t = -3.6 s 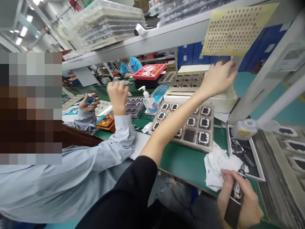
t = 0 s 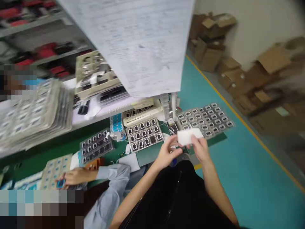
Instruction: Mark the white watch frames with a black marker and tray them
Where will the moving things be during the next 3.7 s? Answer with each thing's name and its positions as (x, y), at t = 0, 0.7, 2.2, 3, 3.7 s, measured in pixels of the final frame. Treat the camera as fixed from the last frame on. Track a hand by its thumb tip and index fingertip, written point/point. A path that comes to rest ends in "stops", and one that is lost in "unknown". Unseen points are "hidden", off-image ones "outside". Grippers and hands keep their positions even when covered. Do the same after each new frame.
white paper tissue: (189, 135) (198, 175) (304, 186) (288, 153) (257, 133)
left hand: (182, 149)/(180, 138) (197, 174)/(195, 166) outside/(294, 185) (284, 154)/(272, 148) (251, 133)/(246, 136)
right hand: (184, 136)/(182, 136) (205, 177)/(202, 168) outside/(302, 188) (304, 160)/(294, 156) (272, 137)/(266, 142)

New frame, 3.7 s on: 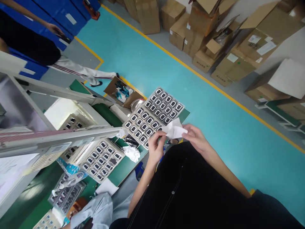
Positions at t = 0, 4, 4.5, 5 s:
white paper tissue: (174, 129) hidden hidden (86, 9)
left hand: (166, 135)/(167, 137) (95, 21)/(97, 27) (97, 34)/(101, 40) (81, 5)/(83, 13)

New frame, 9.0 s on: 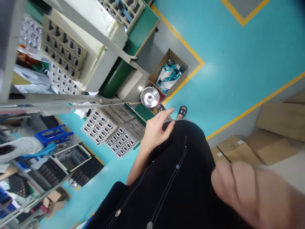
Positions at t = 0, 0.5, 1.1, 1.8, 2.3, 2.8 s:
white paper tissue: hidden (192, 121) (187, 120) hidden hidden (158, 142)
left hand: (172, 122)/(174, 109) (184, 118)/(188, 111) (188, 117)/(181, 118) unknown
right hand: outside/(241, 196) (195, 121)/(189, 126) (191, 118)/(192, 122) unknown

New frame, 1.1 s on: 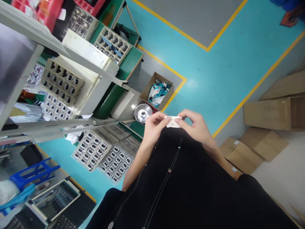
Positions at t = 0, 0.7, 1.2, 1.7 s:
white paper tissue: (173, 122) hidden hidden (147, 138)

